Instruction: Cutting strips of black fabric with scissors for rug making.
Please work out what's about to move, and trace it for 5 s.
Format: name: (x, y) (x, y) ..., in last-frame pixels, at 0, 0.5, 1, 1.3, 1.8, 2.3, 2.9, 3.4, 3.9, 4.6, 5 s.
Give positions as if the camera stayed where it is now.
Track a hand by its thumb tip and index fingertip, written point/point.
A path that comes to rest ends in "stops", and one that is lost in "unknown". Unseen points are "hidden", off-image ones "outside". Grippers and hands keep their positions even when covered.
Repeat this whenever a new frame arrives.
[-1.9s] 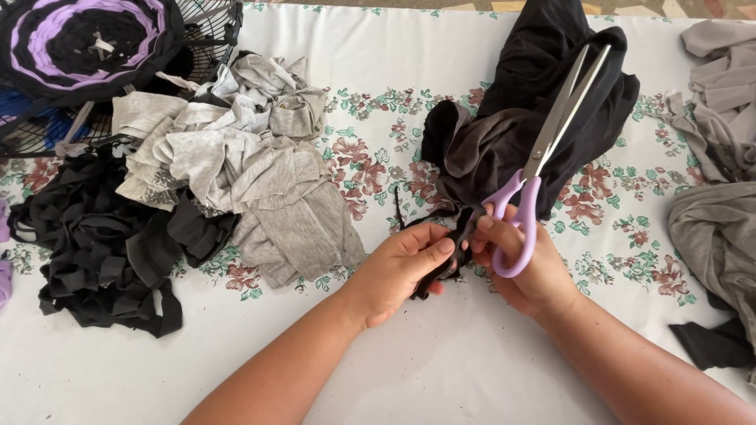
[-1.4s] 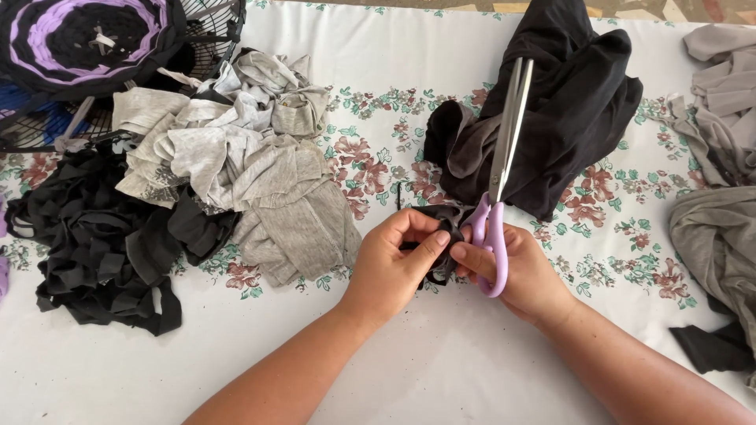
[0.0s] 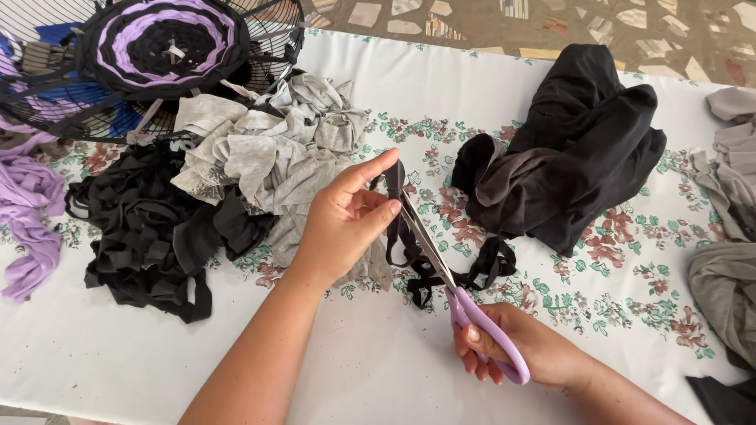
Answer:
purple-handled scissors: (452, 287) (454, 281) (455, 279) (454, 279) (451, 281) (449, 283) (447, 285) (448, 280) (452, 283) (506, 275) (567, 297)
left hand: (400, 207)/(398, 154) (414, 216)/(404, 152) (432, 223)/(409, 152) (426, 223)/(407, 155) (397, 196)/(394, 174) (383, 188)/(373, 156) (385, 189)/(370, 163) (396, 198)/(373, 150) (401, 205)/(380, 160) (347, 176)/(333, 156) (385, 203)/(385, 184)
right hand: (465, 325)/(468, 354) (466, 317)/(466, 350) (460, 317)/(465, 344) (458, 319)/(466, 348) (452, 323)/(467, 349) (448, 324)/(468, 348) (447, 326)/(465, 350) (449, 323)/(470, 349) (456, 328)/(468, 348) (525, 319)/(520, 327) (584, 347)/(570, 326)

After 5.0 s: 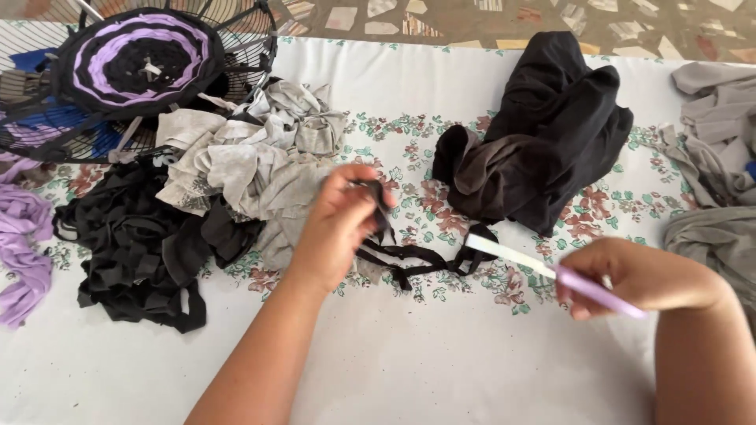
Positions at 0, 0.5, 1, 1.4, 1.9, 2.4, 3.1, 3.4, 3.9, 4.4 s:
purple-handled scissors: (553, 274) (512, 200) (517, 193) (482, 246) (444, 276) (448, 271) (462, 255) (522, 209) (488, 210) (502, 198)
long thin black fabric strip: (408, 251) (451, 264) (466, 252) (407, 249) (398, 251) (397, 250) (434, 254) (441, 252) (452, 246) (461, 245)
left hand: (369, 194)/(368, 176) (436, 262)/(448, 245) (471, 269)/(479, 272) (382, 189)/(389, 168) (358, 175)/(365, 156) (377, 186)/(375, 153) (438, 237)/(429, 177) (442, 233)/(427, 177) (447, 243)/(431, 177) (460, 259)/(465, 250)
right hand: (572, 320)/(558, 301) (478, 278)/(478, 256) (494, 259)/(489, 247) (505, 305)/(484, 319) (467, 325)/(463, 340) (485, 316)/(466, 343) (496, 303)/(479, 330) (471, 272)/(472, 257) (451, 266)/(457, 268) (475, 251)/(475, 257)

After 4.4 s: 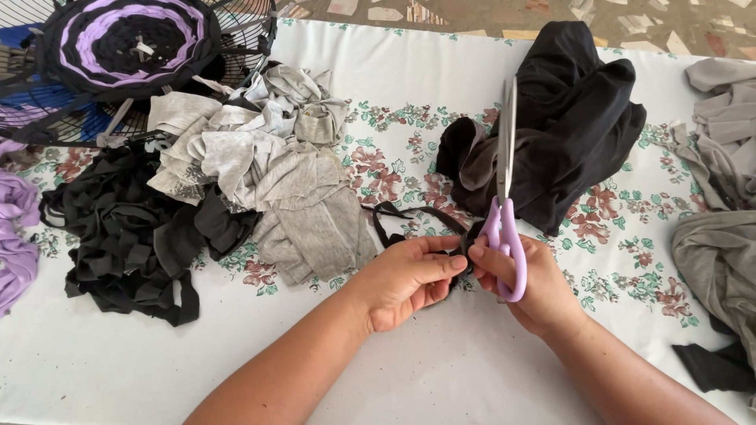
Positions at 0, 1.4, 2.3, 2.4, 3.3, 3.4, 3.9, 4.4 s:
purple-handled scissors: (504, 195) (505, 198) (471, 218) (466, 220) (431, 266) (433, 263) stops
long thin black fabric strip: (461, 242) (456, 241) (430, 249) (425, 246) (402, 243) (404, 242) (406, 243) (412, 244)
left hand: (460, 257)/(464, 247) (458, 242)/(454, 251) (421, 222)/(430, 173) (407, 213)/(409, 158) (392, 211)/(379, 129) (399, 216)/(383, 129) (401, 215)/(383, 126) (410, 224)/(393, 132)
right hand: (475, 249)/(474, 255) (475, 254)/(475, 259) (450, 276)/(463, 284) (449, 280)/(448, 277) (445, 312)/(442, 336) (442, 311)/(441, 334) (439, 313)/(451, 336) (444, 308)/(449, 330)

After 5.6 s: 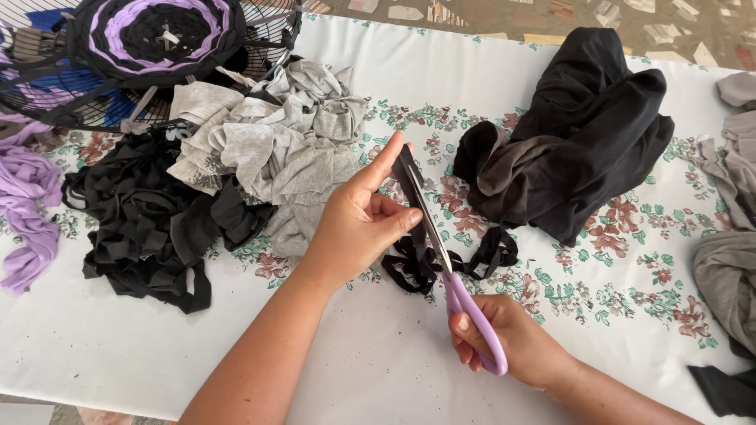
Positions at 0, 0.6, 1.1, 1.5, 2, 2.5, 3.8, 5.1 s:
purple-handled scissors: (446, 266) (441, 271) (445, 267) (447, 264) (442, 270) (441, 273) (446, 282) (444, 276)
left hand: (419, 217)/(403, 136) (400, 189)/(393, 137) (416, 211)/(404, 138) (422, 224)/(408, 141) (389, 185)/(376, 127) (379, 184)/(366, 124) (406, 215)/(373, 124) (389, 185)/(360, 124)
right hand: (452, 314)/(462, 343) (443, 319)/(457, 343) (449, 315)/(461, 339) (451, 311)/(459, 334) (445, 319)/(455, 341) (448, 321)/(461, 343) (468, 327)/(463, 348) (451, 321)/(466, 344)

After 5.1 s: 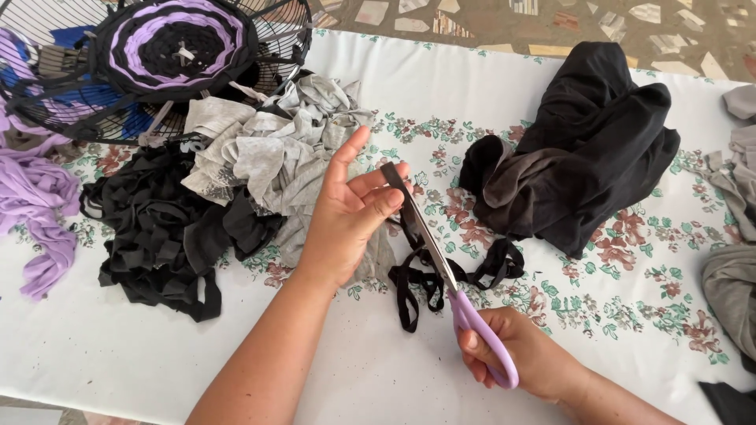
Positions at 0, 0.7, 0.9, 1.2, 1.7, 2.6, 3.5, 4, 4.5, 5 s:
left hand: (398, 196)/(369, 135) (417, 215)/(387, 142) (398, 196)/(371, 136) (414, 214)/(380, 137) (403, 198)/(377, 135) (413, 214)/(374, 139) (420, 226)/(366, 130) (402, 205)/(347, 123) (422, 223)/(361, 129) (399, 195)/(351, 126)
right hand: (459, 331)/(473, 354) (464, 329)/(475, 355) (458, 336)/(472, 358) (488, 338)/(477, 362) (466, 329)/(477, 360) (463, 340)/(475, 364) (479, 336)/(481, 361) (463, 335)/(476, 359) (488, 329)/(483, 364) (469, 329)/(480, 357)

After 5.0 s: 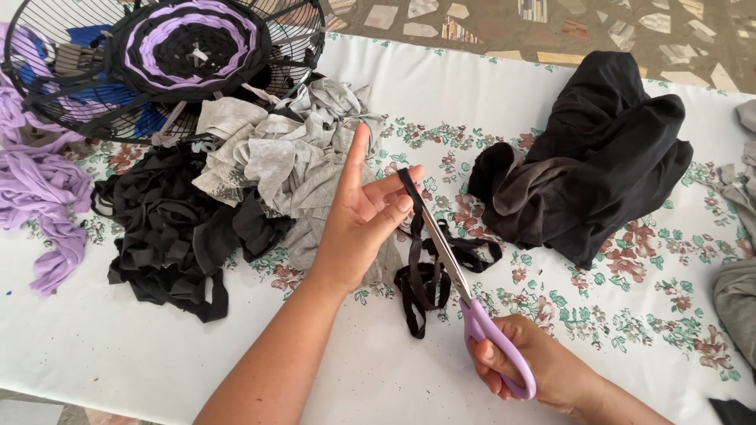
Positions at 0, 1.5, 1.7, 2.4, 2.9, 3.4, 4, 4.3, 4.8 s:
long thin black fabric strip: (425, 262) (425, 260) (419, 257) (422, 260) (420, 254) (416, 254) (423, 264) (417, 254) (412, 250)
left hand: (409, 202)/(362, 131) (414, 208)/(363, 129) (408, 205)/(351, 124) (429, 227)/(365, 129) (408, 202)/(361, 125) (415, 210)/(347, 123) (435, 226)/(364, 139) (416, 209)/(352, 135) (400, 196)/(352, 128)
right hand: (475, 338)/(486, 367) (476, 341)/(483, 367) (474, 344)/(482, 367) (491, 351)/(486, 370) (476, 339)/(484, 364) (469, 345)/(481, 364) (495, 341)/(494, 372) (468, 338)/(479, 364) (465, 343)/(480, 363)

